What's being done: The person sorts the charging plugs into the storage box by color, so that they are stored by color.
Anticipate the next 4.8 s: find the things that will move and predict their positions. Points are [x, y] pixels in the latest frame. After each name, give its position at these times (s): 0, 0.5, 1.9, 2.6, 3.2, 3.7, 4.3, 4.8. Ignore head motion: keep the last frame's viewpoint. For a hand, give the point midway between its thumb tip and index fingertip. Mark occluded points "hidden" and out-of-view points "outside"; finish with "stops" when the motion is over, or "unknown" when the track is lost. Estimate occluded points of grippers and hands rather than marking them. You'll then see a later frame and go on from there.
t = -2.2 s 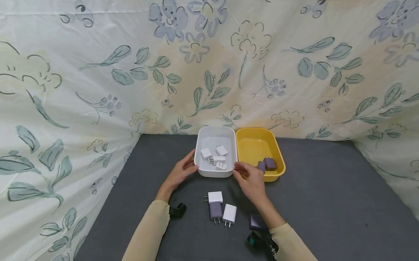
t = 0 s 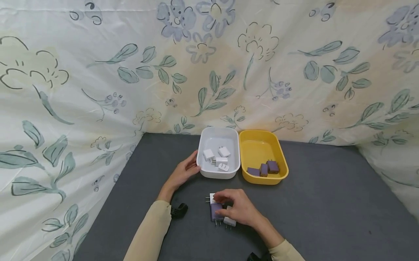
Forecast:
purple charging plug: [217, 211] [216, 212] [217, 211] [239, 178] [255, 167] [263, 165] [276, 166] [275, 170]
right hand: [215, 207] [215, 211] [218, 209] [243, 177] [261, 166] [268, 164] [281, 165] [284, 165]

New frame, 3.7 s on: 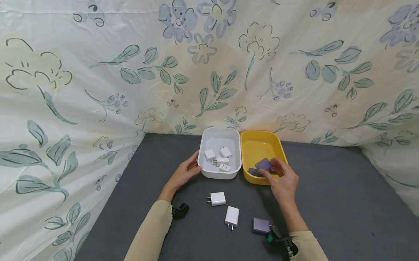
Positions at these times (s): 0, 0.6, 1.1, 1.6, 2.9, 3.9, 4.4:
purple charging plug: [264, 165] [277, 167] [276, 170] stops
right hand: [269, 165] [282, 165] [286, 165] [289, 164] [257, 173] [225, 189] [220, 197]

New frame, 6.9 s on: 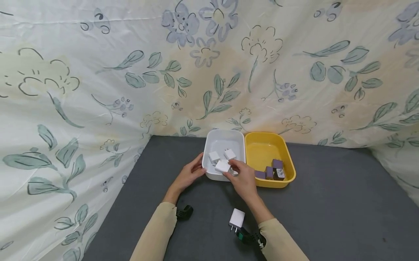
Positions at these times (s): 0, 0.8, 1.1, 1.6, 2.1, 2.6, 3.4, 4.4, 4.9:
white charging plug: [223, 166] [217, 164] [216, 164] [214, 171] stops
right hand: [227, 169] [222, 164] [221, 164] [222, 163] [227, 164] [231, 167] [237, 175] [231, 197] [231, 207]

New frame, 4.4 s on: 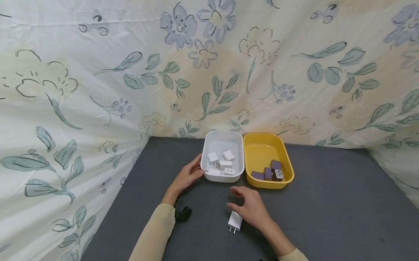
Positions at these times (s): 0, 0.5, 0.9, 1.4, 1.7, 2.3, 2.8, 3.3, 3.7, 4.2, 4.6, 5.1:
white charging plug: [236, 220] [236, 220] [235, 220] [236, 216] [238, 215] [232, 202] [233, 202] [232, 198] [232, 190] [234, 173] [236, 168] [236, 160]
right hand: [230, 198] [230, 208] [230, 215] [232, 212] [237, 215] [237, 202] [237, 202] [237, 199] [237, 191] [239, 176] [240, 169] [240, 161]

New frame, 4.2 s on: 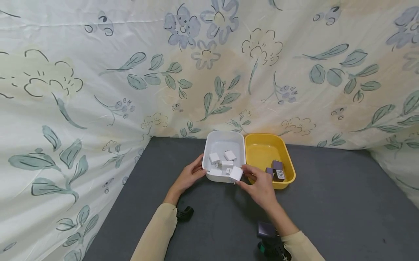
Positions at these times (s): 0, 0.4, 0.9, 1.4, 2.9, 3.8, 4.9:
white charging plug: [236, 173] [238, 168] [238, 160] [239, 158] [239, 165] stops
right hand: [240, 176] [242, 169] [242, 161] [242, 158] [252, 166] [263, 180] [266, 203]

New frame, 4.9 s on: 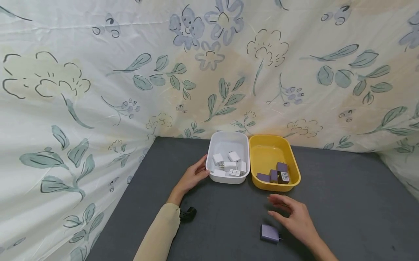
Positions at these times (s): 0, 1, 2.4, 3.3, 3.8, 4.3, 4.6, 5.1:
purple charging plug: [270, 233] [270, 232] [266, 226] [267, 219] [270, 210] [275, 201] [279, 194] [276, 180]
right hand: [269, 206] [263, 224] [272, 225] [273, 219] [277, 211] [282, 202] [286, 195] [283, 181]

